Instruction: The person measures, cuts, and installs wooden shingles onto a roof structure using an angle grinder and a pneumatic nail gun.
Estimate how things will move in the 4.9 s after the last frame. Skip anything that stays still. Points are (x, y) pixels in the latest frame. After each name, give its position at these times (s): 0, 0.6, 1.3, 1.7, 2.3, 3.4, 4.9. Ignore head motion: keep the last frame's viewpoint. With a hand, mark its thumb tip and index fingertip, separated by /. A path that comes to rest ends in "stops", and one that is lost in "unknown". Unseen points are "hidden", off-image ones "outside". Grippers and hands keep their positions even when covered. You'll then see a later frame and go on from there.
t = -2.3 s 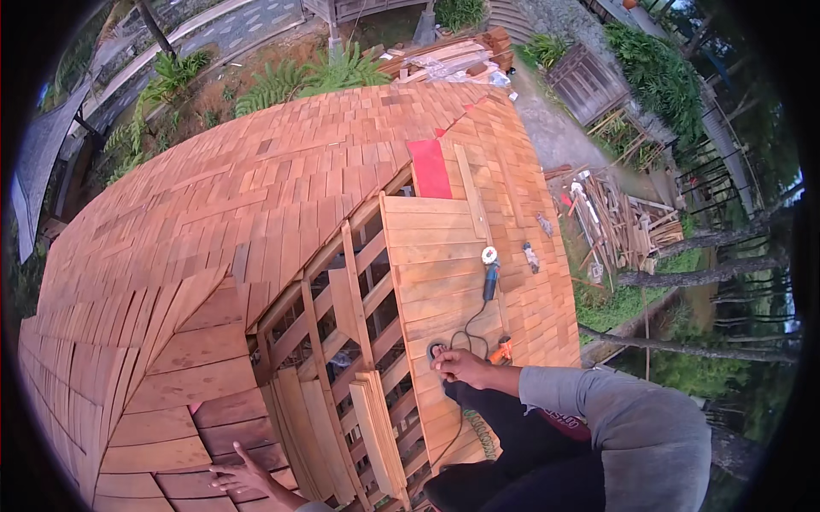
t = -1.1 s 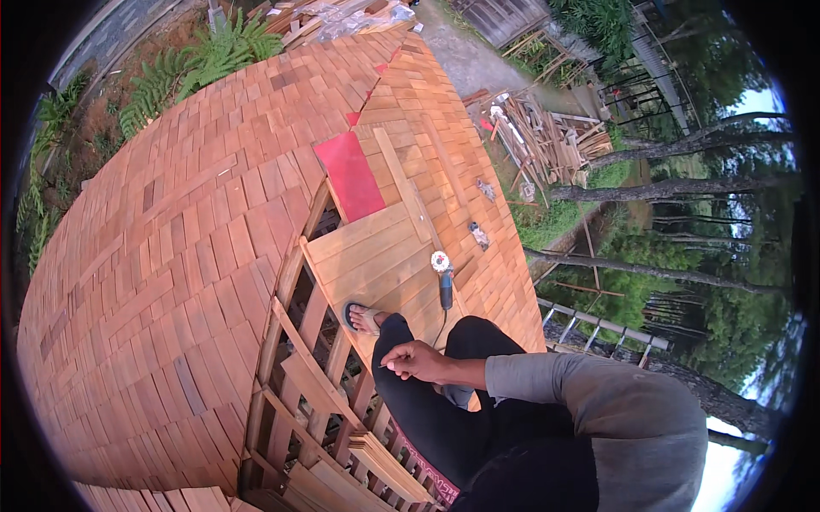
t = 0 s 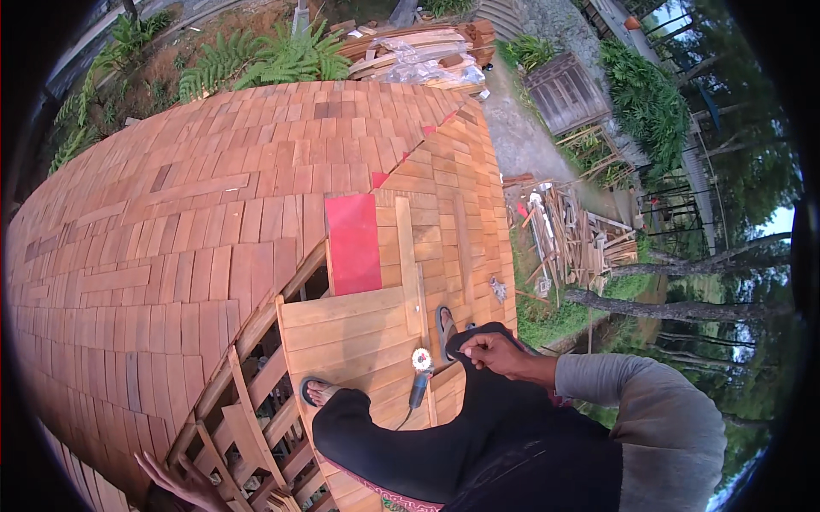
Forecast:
long light wooden shingle: (407, 262) (407, 262) (387, 258) (388, 257) (388, 257) (388, 257) (381, 265)
left hand: (173, 453)/(144, 451) (404, 298)/(398, 261) (392, 282)/(398, 258) unknown
right hand: (465, 349)/(461, 351) (457, 258)/(454, 257) (411, 216)/(409, 214) (404, 213)/(402, 212) (406, 229)/(405, 228) (413, 265)/(413, 266) (399, 206)/(398, 207)

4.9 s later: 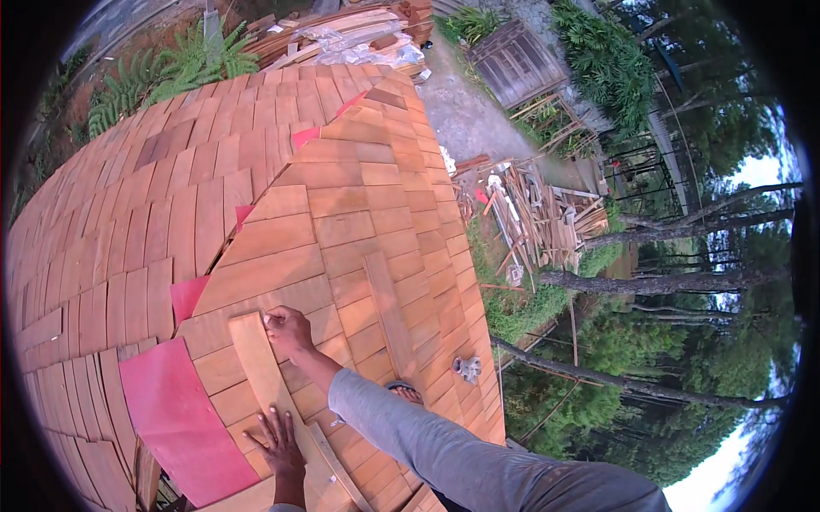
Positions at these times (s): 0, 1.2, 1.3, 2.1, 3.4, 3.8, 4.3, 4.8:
long light wooden shingle: (274, 403) (281, 395) (280, 394) (277, 389) (282, 392) (279, 392) (248, 381) (254, 350)
small metal nail: (263, 314) (277, 322) (276, 319) (273, 319) (259, 292) (280, 368) (317, 454) outside
left hand: (306, 452)/(291, 409) (293, 446)/(293, 408) (295, 447)/(294, 408) (295, 449)/(292, 406) (296, 446)/(295, 404) (306, 403)/(274, 387) (261, 375)/(230, 357) (266, 354)/(238, 329)
right hand: (271, 311)/(270, 313) (280, 321)/(281, 316) (280, 319)/(282, 313) (279, 326)/(278, 323) (258, 295)/(259, 298) (384, 505)/(382, 503) outside outside

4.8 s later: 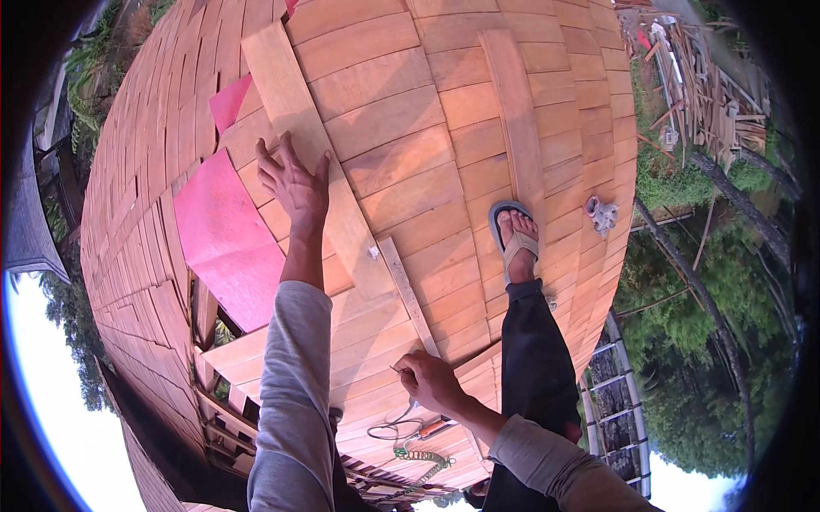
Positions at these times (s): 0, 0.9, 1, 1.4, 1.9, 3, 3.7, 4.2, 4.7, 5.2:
long light wooden shingle: (309, 154) (319, 154) (318, 152) (318, 151) (324, 148) (331, 145) (332, 145) (325, 153) (248, 294) (294, 361)
small metal nail: (393, 369) (390, 367) (391, 367) (391, 278) (394, 139) hidden hidden hidden hidden hidden
left hand: (327, 156)/(286, 132) (368, 261)/(322, 205) (369, 260)/(322, 203) (366, 261)/(328, 203) (358, 233)/(349, 193) (362, 232)/(355, 196) (362, 227)/(355, 189) (366, 202)/(326, 181) (298, 340)/(255, 320) (351, 424)/(313, 393)
right hand: (403, 373)/(400, 369) (399, 373)/(398, 366) (400, 372)/(399, 368) (398, 366)/(392, 360) (404, 139)/(397, 131) (334, 69)/(330, 68) (379, 207)/(378, 204) (471, 422)/(470, 418) (456, 395)/(458, 392) (474, 354)/(471, 343)

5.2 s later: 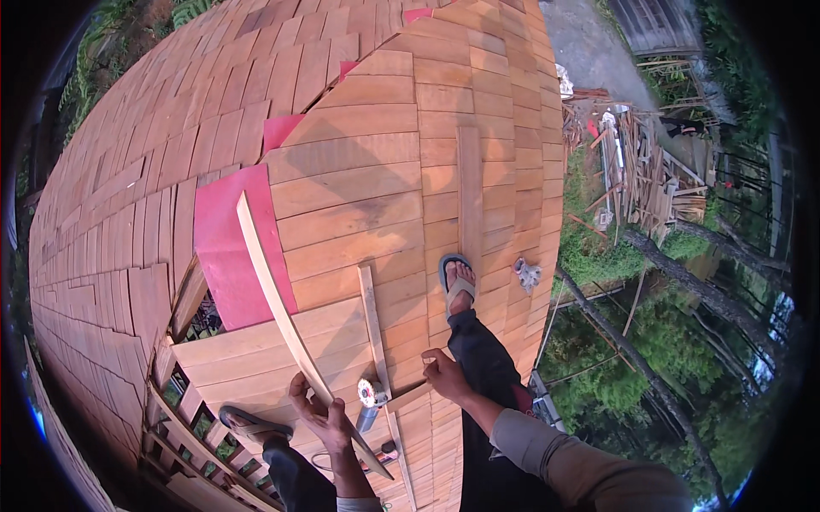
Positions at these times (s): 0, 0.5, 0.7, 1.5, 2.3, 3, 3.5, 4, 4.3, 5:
long light wooden shingle: (292, 343) (217, 438) (229, 454) (231, 443) (165, 435) (214, 444) (247, 407) (238, 333) (260, 302) (262, 305)
left hand: (338, 400)/(302, 375) (234, 462)/(214, 437) (230, 472)/(217, 447) (206, 462)/(218, 443) (171, 464)/(177, 452) (206, 460)/(209, 448) (246, 423)/(252, 415) (247, 341)/(244, 339) (263, 310)/(263, 308) (272, 327)/(273, 335)
right hand: (425, 364)/(422, 357) (449, 265)/(445, 263) (434, 264)/(432, 263) (433, 299)/(428, 291) (321, 231)/(335, 228) unknown

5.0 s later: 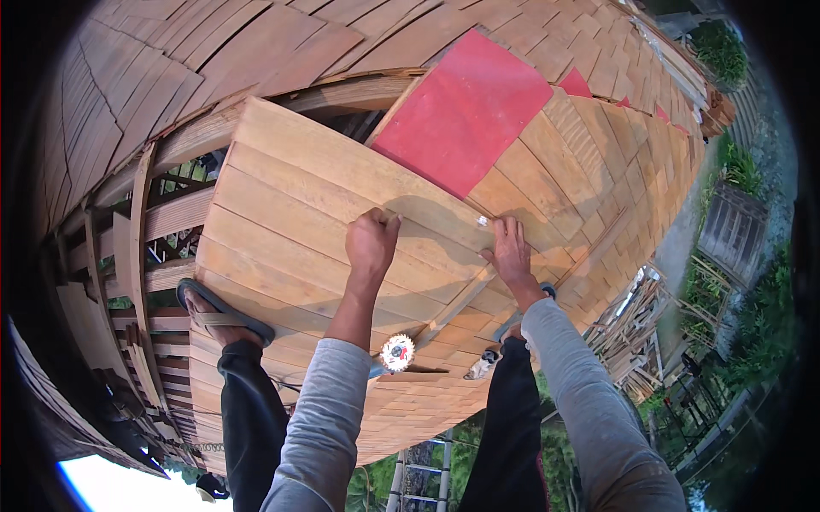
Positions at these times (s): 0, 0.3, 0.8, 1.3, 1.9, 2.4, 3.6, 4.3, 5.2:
long light wooden shingle: (378, 183) (377, 166) (377, 158) (352, 159) (368, 158) (352, 164) (406, 183) (406, 183) (398, 173)
blue angle grinder: (391, 357) (391, 357) (391, 357) (391, 357) (391, 357) (391, 357) (466, 335) (772, 242) (663, 396)
left hand: (394, 217)/(385, 225) (413, 218)/(416, 165) (420, 207)/(426, 156) (417, 209)/(420, 162) (424, 186)/(436, 154) (414, 191)/(424, 156) (466, 380)/(446, 354) (639, 437)/(636, 405) (412, 151)/(363, 179)
right hand: (483, 252)/(494, 222) (487, 256)/(499, 226) (491, 253)/(507, 223) (433, 168)/(437, 163) (265, 97)/(268, 87) (395, 98)/(406, 88) (500, 393)/(496, 375) (780, 235)/(764, 208) (658, 396)/(644, 376)

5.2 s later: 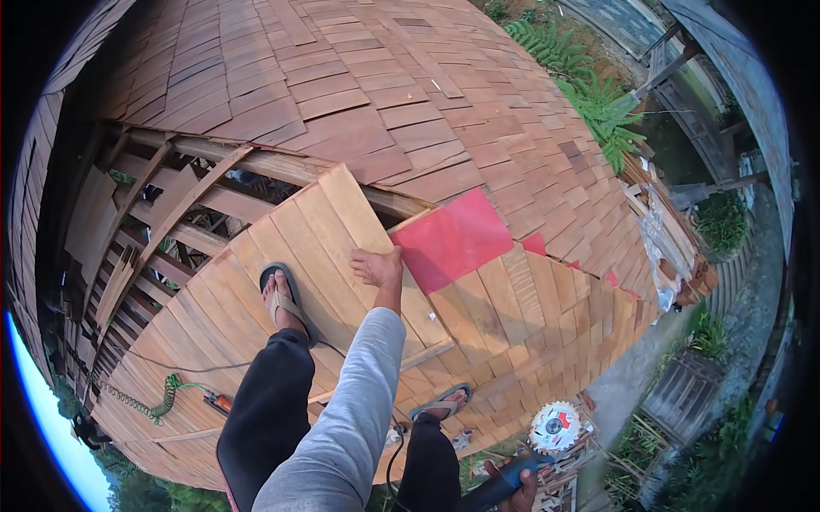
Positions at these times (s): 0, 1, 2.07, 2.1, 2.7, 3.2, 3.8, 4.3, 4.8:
long light wooden shingle: (384, 260) (352, 220) (364, 224) stops
blue angle grinder: (525, 463) (521, 250) (486, 206) (485, 206) (481, 189) (491, 203) (489, 209) (479, 196) (470, 191)
left hand: (397, 249)/(358, 253) (385, 252)/(350, 216) (391, 253)/(368, 237) (391, 253)/(368, 237) (391, 254)/(368, 238) (394, 252)/(373, 237) (393, 252)/(369, 237) stops
right hand: (523, 468)/(516, 455) (513, 207)/(489, 231) (445, 195)/(452, 192) (445, 195)/(452, 192) (439, 179)/(448, 179) (452, 194)/(458, 192) (448, 198)/(455, 197) (439, 182)/(450, 183) (431, 177)/(443, 177)

